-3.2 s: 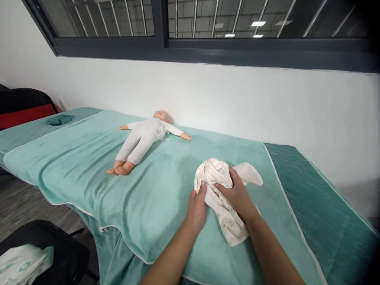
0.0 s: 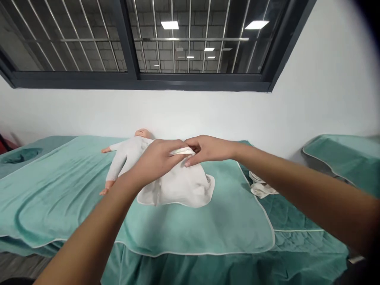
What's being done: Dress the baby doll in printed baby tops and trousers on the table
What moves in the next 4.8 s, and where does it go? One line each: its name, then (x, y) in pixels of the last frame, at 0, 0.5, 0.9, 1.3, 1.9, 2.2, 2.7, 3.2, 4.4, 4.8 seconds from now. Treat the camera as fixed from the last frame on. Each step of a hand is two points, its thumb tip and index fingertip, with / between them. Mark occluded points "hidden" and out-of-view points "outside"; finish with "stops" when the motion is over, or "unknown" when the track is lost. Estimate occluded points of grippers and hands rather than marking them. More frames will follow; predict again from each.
white printed long-sleeved baby top: (178, 182) (187, 179) (191, 164) (195, 180) (191, 183) (191, 182) (192, 181) (194, 178) (194, 170) (192, 169)
left hand: (185, 154)/(190, 154) (150, 146)/(161, 138) (152, 151)/(158, 148) (162, 162)/(162, 161) (183, 172)/(183, 166) (182, 172)/(184, 168) (183, 169)/(181, 163) (185, 163)/(178, 156) (185, 159)/(179, 155) (186, 166)/(178, 161)
right hand: (186, 168)/(181, 158) (208, 151)/(207, 151) (243, 148)/(237, 153) (225, 157)/(221, 157) (198, 173)/(200, 169) (199, 173)/(199, 170) (199, 173)/(200, 168) (201, 165)/(205, 159) (198, 158)/(203, 155) (197, 165)/(202, 159)

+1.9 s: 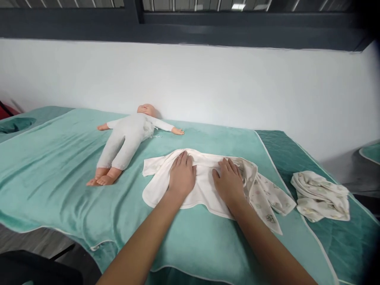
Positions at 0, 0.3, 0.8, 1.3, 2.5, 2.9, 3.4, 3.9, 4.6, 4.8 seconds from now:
white printed long-sleeved baby top: (205, 182) (205, 181) (206, 179) (209, 175) (208, 162) (207, 161) (207, 163) (203, 165) (208, 162) (208, 162)
left hand: (196, 166)/(197, 158) (195, 167)/(198, 160) (196, 162)/(193, 153) (199, 153)/(190, 143) (198, 147)/(190, 141) (199, 157)/(189, 149) (200, 175)/(193, 164) (163, 167)/(157, 158) (150, 145)/(152, 136) (153, 143)/(155, 135)
right hand: (217, 170)/(218, 163) (218, 170)/(218, 165) (218, 170)/(219, 163) (221, 158)/(227, 150) (215, 148)/(221, 144) (214, 157)/(221, 150) (213, 174)/(218, 162) (209, 198)/(211, 180) (183, 164)/(185, 154) (181, 166)/(183, 155)

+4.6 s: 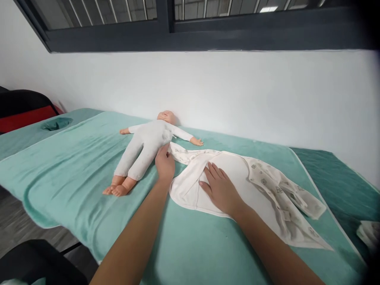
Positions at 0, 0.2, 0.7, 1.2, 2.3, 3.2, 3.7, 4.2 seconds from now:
left hand: (168, 154)/(171, 145) (171, 153)/(174, 144) (191, 158)/(191, 161) (189, 167)/(189, 169) (187, 165)/(186, 168) (189, 167)/(190, 168) (188, 166)/(188, 168) (191, 170)/(186, 171)
right hand: (202, 182)/(204, 168) (200, 184)/(203, 170) (199, 193)/(200, 176) (233, 225)/(221, 205) (315, 190)/(307, 180) (272, 172)/(269, 175) (280, 172)/(278, 161) (255, 179)/(255, 168)

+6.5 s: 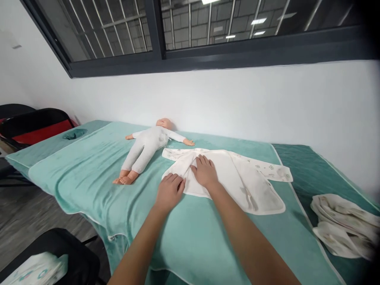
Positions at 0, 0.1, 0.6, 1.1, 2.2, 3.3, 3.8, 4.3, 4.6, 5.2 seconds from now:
white printed long-sleeved baby top: (223, 177) (223, 177) (224, 177) (219, 176) (218, 177) (214, 174) stops
left hand: (184, 180)/(183, 186) (184, 182)/(182, 187) (181, 181)/(181, 184) (179, 180)/(179, 185) (177, 180)/(176, 186) (189, 188)/(188, 188) (186, 188)/(187, 191) (182, 184)/(183, 188) (164, 180)/(166, 182) (137, 143)/(141, 146)
right hand: (193, 165)/(196, 157) (192, 169)/(196, 160) (191, 188)/(193, 175) (181, 164)/(191, 155) (182, 170)/(184, 159) (204, 157)/(207, 151) (212, 160)/(221, 154) (216, 184)/(224, 174) (202, 200)/(207, 182) (165, 124)/(173, 124)

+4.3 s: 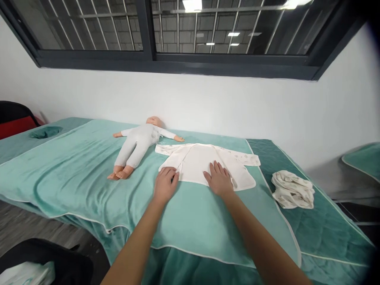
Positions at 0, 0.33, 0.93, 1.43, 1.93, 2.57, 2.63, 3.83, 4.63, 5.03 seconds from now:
baby doll with white cloth body: (143, 135) (143, 135) (142, 139) (157, 136) (209, 150) (209, 155) (209, 155) (216, 157) (217, 160) (216, 160)
left hand: (177, 173)/(178, 177) (162, 170)/(164, 172) (129, 141)/(132, 144) (147, 136)/(152, 139) (202, 156)/(202, 151) (190, 152)/(192, 156) (189, 153)/(191, 157) (172, 149)/(172, 149) (187, 153)/(188, 153) (183, 151)/(184, 152)
right hand: (206, 172)/(211, 164) (195, 185)/(198, 171) (155, 123)/(163, 123) (164, 119)/(173, 121) (209, 130)/(217, 128) (193, 144)/(193, 137) (188, 148)/(186, 141) (185, 148)/(189, 147) (190, 149)/(191, 145) (189, 147)/(190, 144)

